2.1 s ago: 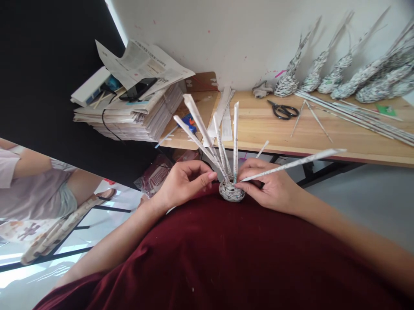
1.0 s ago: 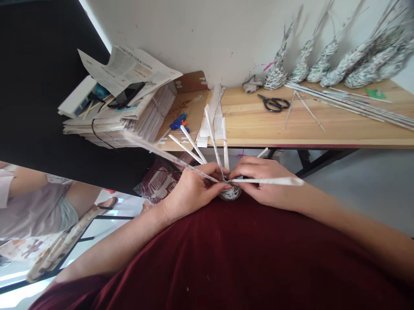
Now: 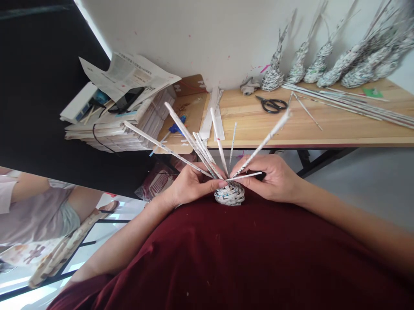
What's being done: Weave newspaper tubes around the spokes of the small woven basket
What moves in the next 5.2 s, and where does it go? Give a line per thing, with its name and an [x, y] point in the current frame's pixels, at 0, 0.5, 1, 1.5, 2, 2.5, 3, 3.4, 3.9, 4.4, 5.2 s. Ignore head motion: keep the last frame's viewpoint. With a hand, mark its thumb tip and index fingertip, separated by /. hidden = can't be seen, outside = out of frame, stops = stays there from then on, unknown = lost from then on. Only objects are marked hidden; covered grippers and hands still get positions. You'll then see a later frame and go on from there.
left hand: [228, 185]/[224, 181] [229, 186]/[226, 185] [228, 187]/[226, 187] [233, 188]/[230, 190] [230, 187]/[226, 186] [236, 189]/[228, 184] [235, 183]/[226, 183] [232, 181]/[226, 180] [231, 182]/[222, 181] [231, 183]/[222, 181] [226, 188]/[228, 183]
right hand: [236, 179]/[233, 181] [235, 178]/[239, 181] [235, 179]/[236, 181] [227, 180]/[227, 177] [227, 182]/[229, 174] [228, 186]/[240, 181] [232, 179]/[244, 181] [239, 183]/[244, 181] [241, 178]/[232, 175] [239, 176]/[235, 178] [233, 184]/[234, 183]

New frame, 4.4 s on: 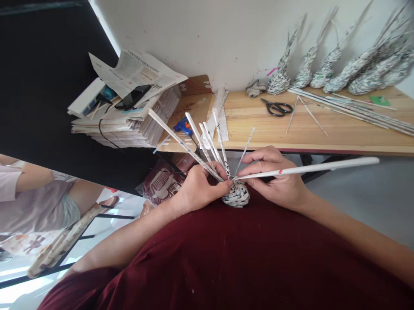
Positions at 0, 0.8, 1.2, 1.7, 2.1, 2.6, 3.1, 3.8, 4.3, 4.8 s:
small woven newspaper basket with spokes: [235, 194] [236, 195] [235, 196] [237, 195] [237, 195] [235, 191] [235, 184] [235, 188] stops
left hand: [234, 184]/[225, 182] [230, 188]/[231, 184] [229, 185]/[227, 175] [229, 182]/[228, 172] [227, 176]/[224, 177] [230, 180]/[221, 166] [230, 184]/[238, 166] [234, 182]/[233, 175] [229, 176]/[228, 174] [234, 179]/[232, 176]
right hand: [242, 177]/[238, 179] [236, 185]/[236, 184] [237, 186]/[240, 189] [239, 185]/[239, 188] [239, 184]/[240, 189] [239, 181]/[238, 184] [240, 177]/[236, 180] [240, 179]/[235, 181] [239, 180]/[235, 181] [242, 177]/[237, 181]

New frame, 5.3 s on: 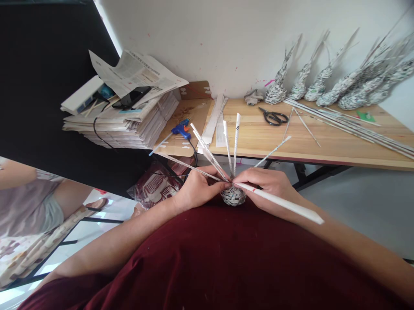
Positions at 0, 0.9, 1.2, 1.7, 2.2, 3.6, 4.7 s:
small woven newspaper basket with spokes: [234, 194] [234, 194] [226, 186] [230, 195] [230, 194] [229, 190] [229, 195]
left hand: [232, 184]/[231, 182] [235, 186]/[234, 181] [225, 177]/[220, 178] [230, 192]/[226, 184] [231, 185]/[228, 184] [228, 178]/[224, 177] [232, 185]/[224, 184]
right hand: [240, 184]/[235, 188] [236, 178]/[234, 179] [241, 180]/[240, 181] [232, 181]/[232, 183] [232, 185]/[231, 181] [234, 173]/[239, 172] [241, 183]/[235, 185]

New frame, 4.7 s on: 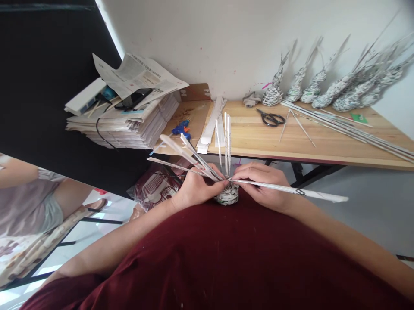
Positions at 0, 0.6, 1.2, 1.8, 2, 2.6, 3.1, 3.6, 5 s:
left hand: [230, 183]/[223, 182] [230, 185]/[227, 183] [227, 187]/[226, 185] [231, 187]/[230, 185] [231, 187]/[230, 185] [226, 187]/[225, 175] [220, 184]/[225, 175] [221, 191]/[225, 181] [224, 181]/[225, 172]
right hand: [239, 181]/[233, 183] [238, 182]/[232, 185] [238, 186]/[233, 189] [236, 185]/[235, 185] [234, 185]/[231, 176] [234, 184]/[234, 185] [232, 184]/[229, 187] [231, 187]/[229, 192] [231, 179]/[228, 183]

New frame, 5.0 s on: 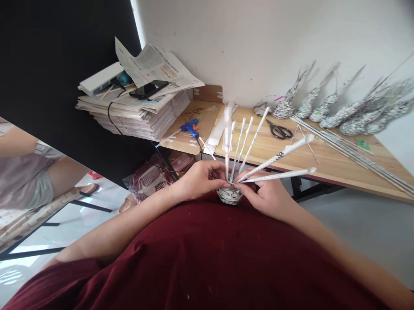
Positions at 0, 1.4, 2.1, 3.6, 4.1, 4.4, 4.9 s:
small woven newspaper basket with spokes: [230, 194] [225, 194] [221, 193] [118, 155] [149, 163] [155, 166] [160, 165]
blue hot glue gun: [190, 127] [190, 127] [190, 127] hidden [185, 133] [190, 141] [193, 144]
left hand: [230, 185]/[232, 175] [229, 184]/[222, 183] [226, 181]/[220, 181] [106, 143]/[108, 149] [142, 151]/[140, 154] [149, 154]/[148, 156] [153, 157]/[150, 156]
right hand: [237, 184]/[234, 187] [229, 175]/[234, 179] [228, 181]/[230, 183] unknown

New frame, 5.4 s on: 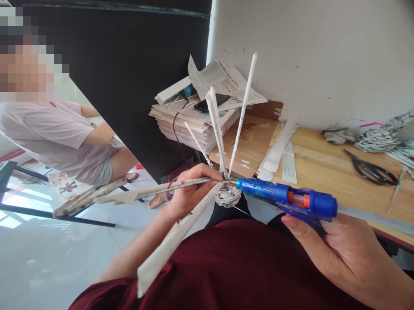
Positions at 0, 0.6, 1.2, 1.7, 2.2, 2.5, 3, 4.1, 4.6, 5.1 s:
small woven newspaper basket with spokes: [227, 194] [225, 194] [222, 193] [214, 189] [200, 183] [179, 179] [220, 199] [259, 229] [259, 220] [257, 216]
blue hot glue gun: [291, 201] [284, 204] [273, 211] [275, 208] [266, 150] [247, 147] [240, 147] stops
left hand: [221, 183]/[219, 181] [219, 182]/[217, 181] [217, 185]/[214, 182] [208, 181]/[205, 179] [191, 172]/[191, 174] [172, 165]/[167, 167] [216, 181]/[209, 182] [265, 211]/[250, 204] [257, 205]/[251, 201] [259, 200]/[249, 200]
right hand: [283, 219]/[275, 200] [278, 215]/[276, 209] [279, 217]/[269, 211] [276, 210]/[268, 202] [269, 157]/[267, 147] [253, 154]/[252, 143] [225, 172]/[222, 176] [265, 208]/[266, 208] [261, 207]/[264, 204] [258, 203]/[258, 199]

